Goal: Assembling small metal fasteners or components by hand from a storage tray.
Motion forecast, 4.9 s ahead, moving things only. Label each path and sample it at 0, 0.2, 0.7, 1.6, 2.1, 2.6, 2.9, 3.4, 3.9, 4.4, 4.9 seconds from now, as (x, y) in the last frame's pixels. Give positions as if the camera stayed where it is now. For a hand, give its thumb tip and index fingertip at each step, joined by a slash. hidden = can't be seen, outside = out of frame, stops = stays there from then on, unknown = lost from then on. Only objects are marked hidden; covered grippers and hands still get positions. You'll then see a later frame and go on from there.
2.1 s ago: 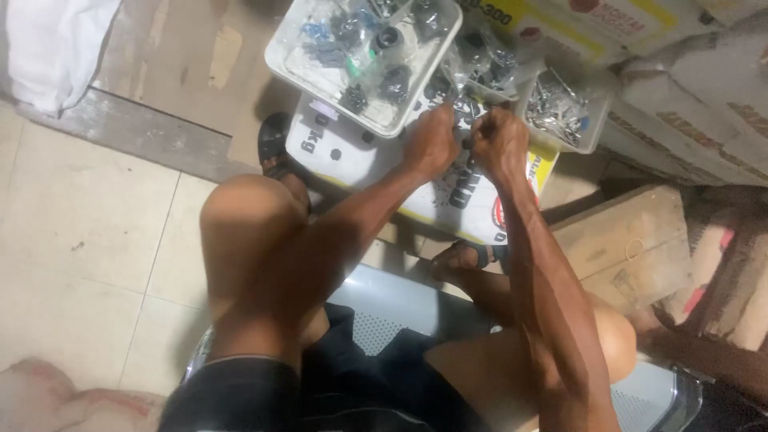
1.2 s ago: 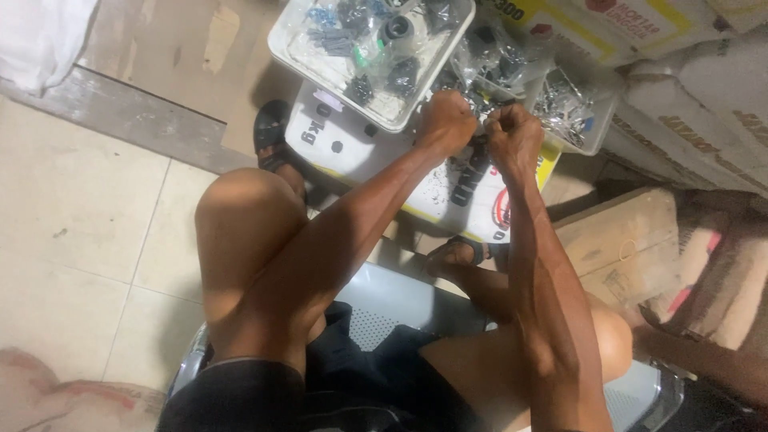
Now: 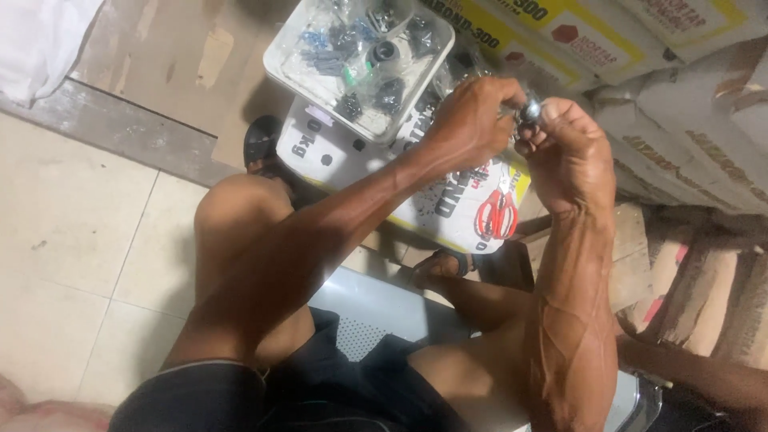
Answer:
silver roofing nail: (530, 109) (554, 91) (536, 114) hidden hidden hidden hidden hidden hidden hidden hidden
left hand: (510, 120)/(520, 121) (528, 107)/(528, 118) (510, 110)/(512, 122) (494, 94)/(493, 102) (499, 111)/(509, 106) (494, 120)/(494, 109) (498, 120)/(500, 123) (513, 107)/(512, 113) (502, 121)/(502, 127) (483, 143)/(484, 153) (496, 132)/(496, 146)
right hand: (541, 113)/(544, 124) (558, 104)/(562, 107) (528, 117)/(529, 118) (513, 121)/(495, 141) (475, 133)/(465, 135) (483, 147)/(471, 139) (520, 124)/(519, 126) (534, 117)/(534, 106) (523, 128)/(516, 128) (494, 143)/(502, 147) (507, 137)/(510, 127)

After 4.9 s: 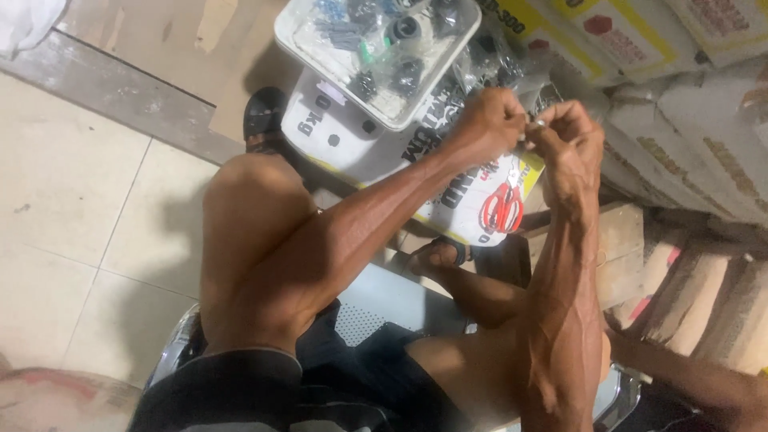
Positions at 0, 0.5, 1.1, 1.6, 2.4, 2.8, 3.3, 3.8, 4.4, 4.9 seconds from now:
silver roofing nail: hidden hidden hidden (492, 152) (554, 124) (563, 117) (563, 113) (558, 106) (542, 117) hidden
left hand: (521, 124)/(518, 138) (467, 131)/(463, 130) (461, 139)/(459, 135) (470, 139)/(470, 127) (523, 118)/(523, 121) (545, 125)/(553, 124) (543, 115)/(544, 125) (528, 110)/(535, 121) (505, 110)/(505, 104) (482, 125)/(475, 122)
right hand: (533, 130)/(536, 120) (530, 131)/(530, 130) (488, 161)/(488, 158) (498, 154)/(492, 150) (553, 124)/(556, 125) (569, 120)/(575, 109) (573, 112)/(575, 111) (564, 110)/(569, 129) (555, 124)/(553, 124) (490, 140)/(488, 133)

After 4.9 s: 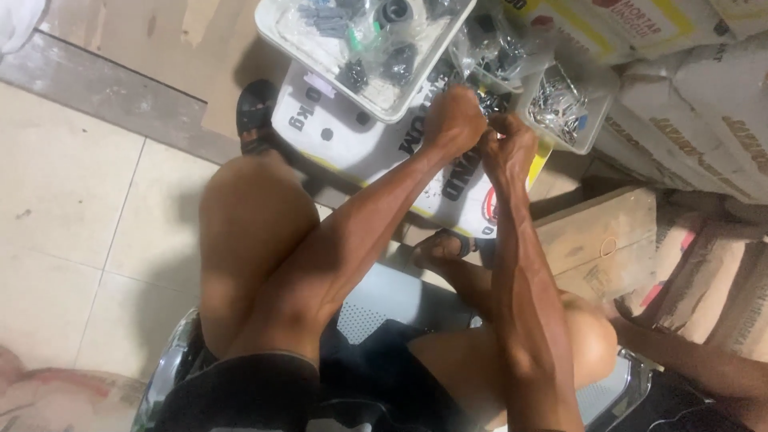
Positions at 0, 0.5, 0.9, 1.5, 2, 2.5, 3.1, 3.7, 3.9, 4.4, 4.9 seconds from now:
silver roofing nail: hidden hidden hidden (583, 109) (591, 111) (617, 123) (634, 123) hidden hidden hidden hidden
silver roofing nail: hidden hidden hidden hidden hidden hidden hidden hidden (534, 103) (575, 110) (573, 106)
left hand: (480, 115)/(473, 112) (486, 103)/(484, 118) (501, 112)/(501, 113) (577, 99)/(570, 97) (581, 107)/(573, 108) (477, 117)/(478, 123) (487, 158)/(486, 151) (491, 113)/(485, 101) (528, 107)/(521, 97) (561, 107)/(561, 105) (550, 104)/(549, 117)
right hand: (490, 130)/(487, 123) (496, 138)/(491, 134) (495, 133)/(500, 130) (600, 110)/(606, 102) (588, 117)/(598, 112) (610, 127)/(623, 113) (619, 125)/(627, 123) (502, 144)/(495, 128) (538, 119)/(542, 95) (580, 121)/(585, 115) (565, 132)/(576, 137)

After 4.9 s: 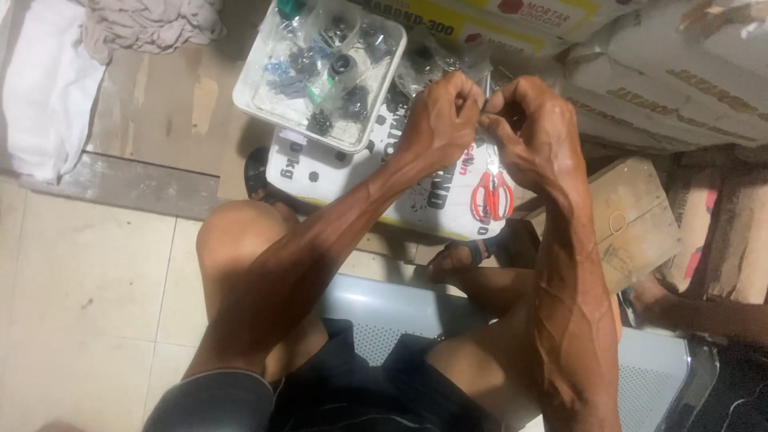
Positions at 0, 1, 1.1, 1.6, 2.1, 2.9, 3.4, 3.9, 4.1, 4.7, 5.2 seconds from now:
silver roofing nail: (487, 94) (533, 111) (518, 118) hidden hidden hidden hidden hidden hidden hidden hidden
silver roofing nail: hidden hidden hidden hidden (496, 92) (491, 91) (487, 91) (515, 107) (527, 107) (528, 106) hidden
left hand: (474, 98)/(476, 109) (477, 166)/(482, 153) (472, 157)/(475, 164) (455, 104)/(453, 106) (491, 88)/(494, 69) (492, 92)/(485, 91) (474, 107)/(482, 107) (452, 124)/(461, 129) (433, 137)/(438, 130) (456, 121)/(456, 129) (453, 102)/(448, 109)
right hand: (490, 117)/(498, 118) (528, 117)/(531, 112) (517, 123)/(517, 119) (474, 156)/(469, 156) (498, 99)/(484, 110) (493, 98)/(489, 111) (500, 85)/(499, 95) (521, 114)/(520, 107) (542, 112)/(536, 104) (533, 108)/(531, 111) (494, 136)/(487, 136)

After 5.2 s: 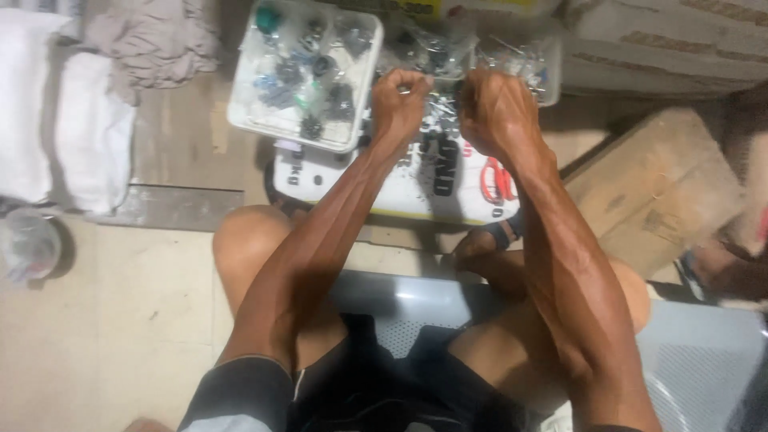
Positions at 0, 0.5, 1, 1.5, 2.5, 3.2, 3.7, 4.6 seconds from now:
silver roofing nail: hidden (477, 57) (474, 53) (461, 85) (468, 72) (478, 87) (502, 62) hidden
left hand: (429, 78)/(427, 87) (470, 51)/(469, 59) (471, 33)/(473, 24) (467, 69)/(450, 74) (459, 80)/(466, 84) (469, 87)/(475, 92) (433, 105)/(432, 96) (409, 79)/(408, 81)
right hand: (477, 107)/(469, 108) (483, 67)/(475, 63) (480, 49)/(484, 64) (472, 80)/(467, 97) (466, 66)/(470, 80) (487, 91)/(486, 89) (509, 56)/(511, 54) (472, 113)/(451, 109)

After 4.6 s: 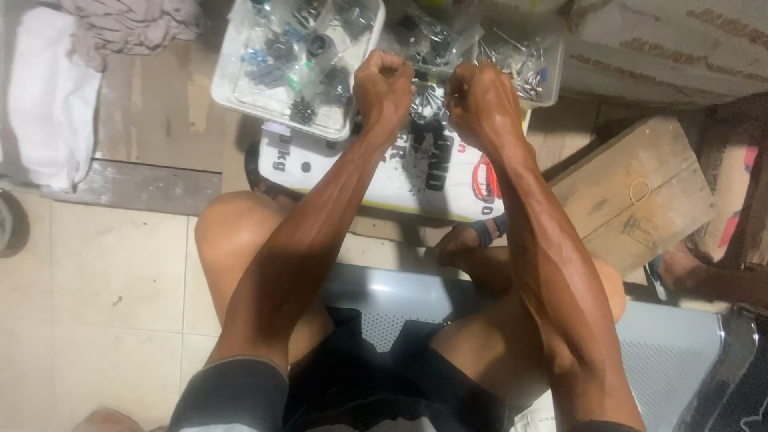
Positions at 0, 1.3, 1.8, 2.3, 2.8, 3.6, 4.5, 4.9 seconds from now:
silver roofing nail: hidden (497, 43) (496, 54) (481, 54) (460, 61) (475, 88) (546, 44) (538, 57)
left hand: (408, 68)/(408, 70) (478, 33)/(482, 24) (487, 43)/(486, 31) (479, 52)/(477, 54) (454, 49)/(459, 53) (462, 93)/(470, 100) (454, 91)/(456, 104) (449, 92)/(448, 89)
right hand: (472, 108)/(450, 103) (516, 43)/(503, 69) (507, 60)/(504, 81) (486, 59)/(471, 79) (458, 59)/(454, 75) (500, 100)/(485, 100) (555, 41)/(557, 44) (525, 54)/(530, 57)

